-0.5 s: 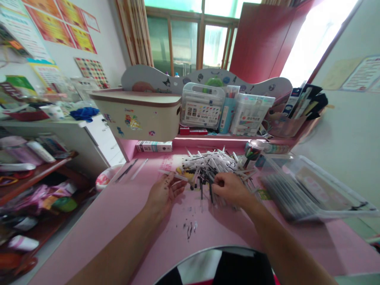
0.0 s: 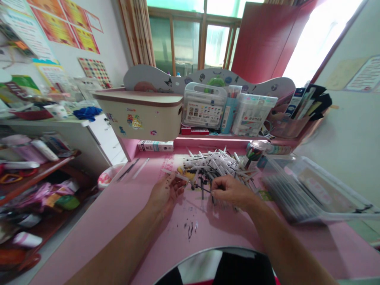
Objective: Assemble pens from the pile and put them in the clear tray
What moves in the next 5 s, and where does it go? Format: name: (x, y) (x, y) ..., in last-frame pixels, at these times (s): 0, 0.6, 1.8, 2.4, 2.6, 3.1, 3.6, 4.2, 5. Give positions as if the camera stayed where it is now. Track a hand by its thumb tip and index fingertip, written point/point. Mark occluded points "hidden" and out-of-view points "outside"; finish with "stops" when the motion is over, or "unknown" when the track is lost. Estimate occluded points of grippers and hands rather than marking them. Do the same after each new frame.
left hand: (175, 174)/(178, 173) (185, 173)/(183, 174) (181, 175)/(182, 173) (185, 177)/(186, 173) (185, 177)/(186, 173) (186, 178)/(185, 174) (187, 178)/(186, 174) stops
right hand: (214, 196)/(216, 198) (208, 194)/(210, 198) (201, 189)/(200, 186) (202, 183)/(203, 181) (202, 183)/(204, 182) (202, 182)/(202, 182) (204, 183)/(203, 183) (205, 183)/(203, 183) (205, 180)/(203, 186)

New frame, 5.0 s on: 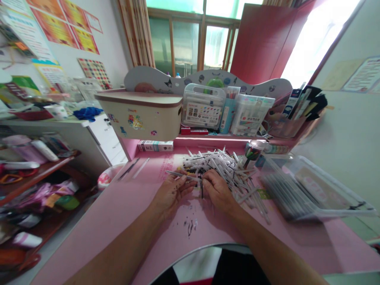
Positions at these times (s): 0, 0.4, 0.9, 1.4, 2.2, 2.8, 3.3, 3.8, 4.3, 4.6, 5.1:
translucent white pen barrel: (183, 176) (176, 176) (182, 176) (176, 175) (179, 172) (197, 183) (199, 186) (200, 185) (222, 164) (329, 150) hidden
left hand: (189, 176)/(186, 173) (181, 171)/(180, 173) (186, 173)/(183, 173) (182, 171)/(182, 172) (183, 177)/(185, 176) (200, 186)/(202, 189) (199, 189)/(206, 192) (202, 191)/(201, 191) (193, 183)/(191, 167) (193, 182)/(190, 167) (193, 182)/(191, 171)
right hand: (205, 179)/(202, 184) (203, 183)/(196, 180) (196, 185)/(195, 187) (200, 186)/(197, 184) (201, 190)/(198, 188) (210, 171)/(211, 170) (208, 179)/(206, 179) (208, 180)/(207, 181) (235, 164)/(233, 162) (325, 144)/(348, 129) (306, 172)/(299, 166)

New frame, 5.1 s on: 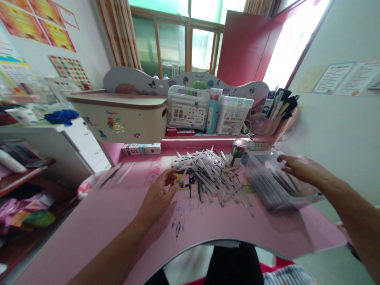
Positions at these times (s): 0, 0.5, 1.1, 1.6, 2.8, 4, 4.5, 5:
translucent white pen barrel: hidden hidden (223, 182) (180, 179) (165, 177) stops
left hand: (179, 183)/(178, 173) (180, 185)/(183, 180) (182, 189)/(186, 185) (186, 189)/(184, 178) (170, 174)/(168, 176) (162, 175)/(163, 175) (169, 178)/(168, 175) (172, 178)/(169, 174)
right hand: (283, 166)/(277, 161) (240, 190)/(236, 193) (224, 186)/(222, 188) (190, 178)/(189, 179) (191, 198)/(190, 198) (185, 187)/(185, 188) (186, 181)/(186, 177) (184, 181)/(184, 179)

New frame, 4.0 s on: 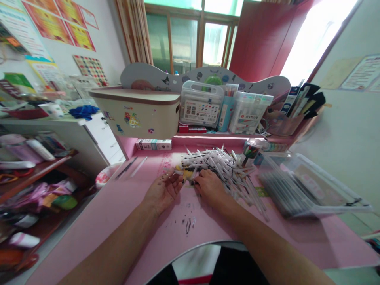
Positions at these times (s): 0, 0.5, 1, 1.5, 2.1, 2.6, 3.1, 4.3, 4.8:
left hand: (174, 171)/(175, 171) (181, 175)/(180, 171) (184, 175)/(181, 171) (185, 176)/(183, 172) (187, 176)/(184, 172) (188, 176)/(185, 172) (190, 177)/(186, 173) (182, 176)/(181, 174) (185, 182)/(185, 176)
right hand: (195, 185)/(196, 186) (197, 179)/(198, 175) (196, 179)/(196, 176) (198, 175)/(197, 181) (198, 178)/(198, 179) stops

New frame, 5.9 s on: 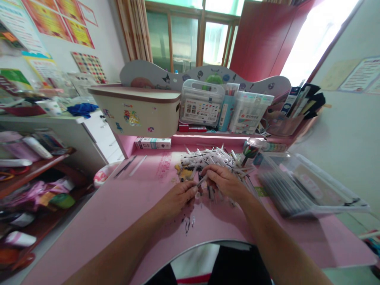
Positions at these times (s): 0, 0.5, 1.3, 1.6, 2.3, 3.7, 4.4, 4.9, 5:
translucent white pen barrel: (200, 182) (200, 181) (257, 144) (318, 158) hidden hidden hidden hidden hidden
left hand: (203, 189)/(203, 193) (202, 187)/(204, 193) (194, 181)/(189, 167) (191, 179)/(186, 167) (190, 178)/(186, 168) (195, 184)/(195, 182) (188, 175)/(188, 179) (184, 174)/(183, 175) (185, 175)/(184, 175)
right hand: (205, 174)/(202, 177) (204, 169)/(202, 175) (265, 141)/(263, 138) (317, 142)/(329, 128) (292, 164)/(288, 158) (226, 202)/(227, 206) (212, 183)/(208, 187) (220, 185)/(221, 185) (218, 186)/(217, 183)

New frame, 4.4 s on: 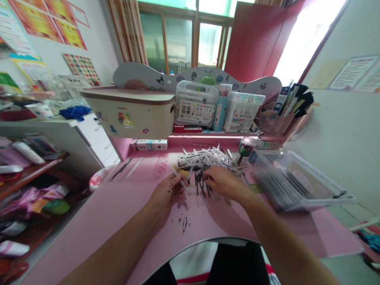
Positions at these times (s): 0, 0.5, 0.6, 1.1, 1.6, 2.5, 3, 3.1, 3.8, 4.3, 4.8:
translucent white pen barrel: (180, 180) (178, 178) (177, 177) (177, 178) (174, 176) (182, 178) (172, 174) (171, 174) (172, 176) (175, 174) (176, 174)
thin pen refill: hidden hidden hidden (202, 187) (202, 197) (194, 183) hidden hidden hidden hidden hidden
left hand: (183, 176)/(184, 179) (180, 174)/(179, 175) (181, 176)/(180, 176) (182, 175)/(180, 176) (174, 172)/(174, 173) (173, 171)/(174, 172) (166, 170)/(166, 171) (166, 170)/(166, 171) (169, 172)/(171, 171) (177, 174)/(177, 170) (178, 174)/(178, 170)
right hand: (208, 182)/(204, 186) (216, 184)/(217, 184) (214, 185)/(213, 183) (203, 188)/(205, 190) (202, 198)/(205, 200) (192, 180)/(189, 186) (189, 188)/(189, 189) (189, 188)/(188, 190) (195, 184)/(193, 184) (194, 178)/(191, 177) (195, 179)/(192, 176)

